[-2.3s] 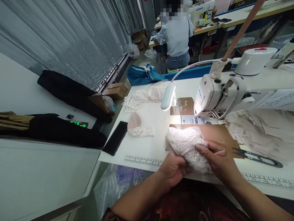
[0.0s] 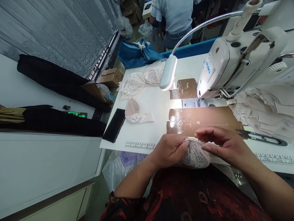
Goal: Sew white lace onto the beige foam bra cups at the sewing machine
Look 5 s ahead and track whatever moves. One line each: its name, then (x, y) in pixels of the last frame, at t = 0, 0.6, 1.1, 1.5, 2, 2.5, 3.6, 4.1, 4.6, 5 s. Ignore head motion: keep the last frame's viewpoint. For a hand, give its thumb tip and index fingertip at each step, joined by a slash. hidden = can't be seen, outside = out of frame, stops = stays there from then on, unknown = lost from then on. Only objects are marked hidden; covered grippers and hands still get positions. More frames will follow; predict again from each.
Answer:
beige foam bra cup with white lace: (195, 153) (201, 152) (169, 104) (183, 110) (185, 110) (183, 106) (167, 119) (165, 113) (142, 114) (142, 114)
beige foam bra cup with white lace: (137, 113) (137, 113) (137, 113) (137, 113) (137, 113) (137, 113) (133, 116) (209, 151) (204, 142) (200, 137)
left hand: (190, 142)/(183, 153) (205, 144)/(196, 146) (181, 106)/(179, 113) (201, 119)/(196, 122) (197, 110)/(200, 108) (194, 107)/(198, 104) (131, 126)/(135, 122) (186, 137)/(185, 127) (178, 144)/(178, 118) (176, 137)/(178, 137)
right hand: (197, 145)/(195, 137) (200, 139)/(203, 144) (219, 118)/(216, 121) (206, 119)/(201, 123) (208, 115)/(197, 112) (208, 114)/(197, 111) (202, 123)/(194, 116) (203, 128)/(195, 126) unknown

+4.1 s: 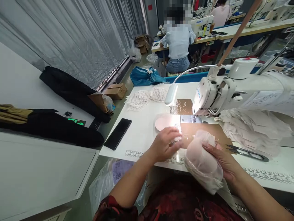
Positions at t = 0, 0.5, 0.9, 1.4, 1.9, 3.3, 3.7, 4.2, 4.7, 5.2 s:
beige foam bra cup with white lace: (166, 124) (145, 124) stops
beige foam bra cup with white lace: (204, 161) (199, 153) (196, 147) (193, 163) (187, 149) hidden (191, 148) (189, 159) (190, 161) (193, 158)
left hand: (183, 145)/(183, 138) (177, 153)/(177, 129) (175, 145)/(176, 146) (187, 161)/(188, 147) (177, 147)/(179, 144) (179, 152)/(183, 144) (189, 165)/(185, 160) (189, 166)/(189, 151) (191, 154)/(189, 154) (194, 153)/(191, 152)

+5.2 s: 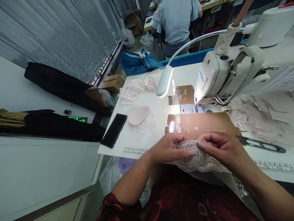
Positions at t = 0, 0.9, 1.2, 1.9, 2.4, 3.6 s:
beige foam bra cup with white lace: (195, 157) (181, 113) (182, 113) (183, 111) (182, 110) (192, 136)
left hand: (196, 153)/(193, 150) (190, 119)/(190, 124) (198, 124)/(196, 126) (193, 116)/(197, 113) (188, 114)/(192, 107) (192, 124)/(195, 115)
right hand: (196, 146)/(198, 148) (211, 122)/(204, 123) (205, 123)/(200, 127) (210, 119)/(197, 114) (209, 122)/(196, 117) (207, 121)/(197, 118)

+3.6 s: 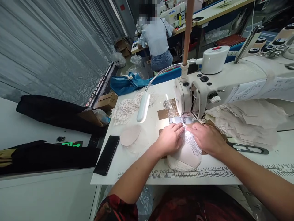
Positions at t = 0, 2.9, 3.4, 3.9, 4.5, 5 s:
beige foam bra cup with white lace: (185, 149) hidden hidden (191, 134) (181, 138) (174, 135)

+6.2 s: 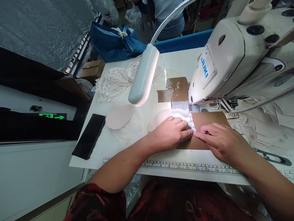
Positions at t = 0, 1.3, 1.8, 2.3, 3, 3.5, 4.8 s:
beige foam bra cup with white lace: (175, 122) (176, 125) (176, 115) (170, 109) (170, 106) (170, 105) (176, 129)
left hand: (188, 136)/(193, 132) (183, 125)/(190, 118) (180, 117)/(188, 109) (182, 119)/(190, 115) (181, 115)/(188, 109) (181, 114)/(187, 109) (182, 123)/(190, 116)
right hand: (207, 137)/(195, 136) (206, 133)/(195, 132) (201, 124)/(193, 121) (202, 121)/(191, 115) (202, 121)/(190, 115) (201, 121)/(191, 116) (200, 121)/(191, 119)

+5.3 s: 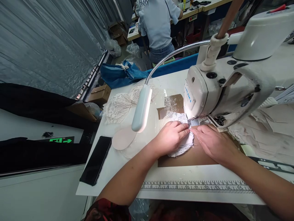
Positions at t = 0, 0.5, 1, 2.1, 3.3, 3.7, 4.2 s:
beige foam bra cup with white lace: (177, 135) (176, 128) (174, 125) (175, 123) (173, 125) (174, 127) (179, 128)
left hand: (185, 138)/(190, 131) (185, 136)/(190, 129) (189, 140)/(190, 131) (188, 138)/(189, 127) (179, 133)/(180, 134) (183, 142)/(185, 135) (185, 144)/(183, 138)
right hand: (200, 134)/(191, 129) (201, 135)/(191, 130) (201, 133)/(191, 128) (201, 134)/(191, 128) (188, 134)/(192, 139) (186, 135)/(187, 140) (197, 149)/(189, 145)

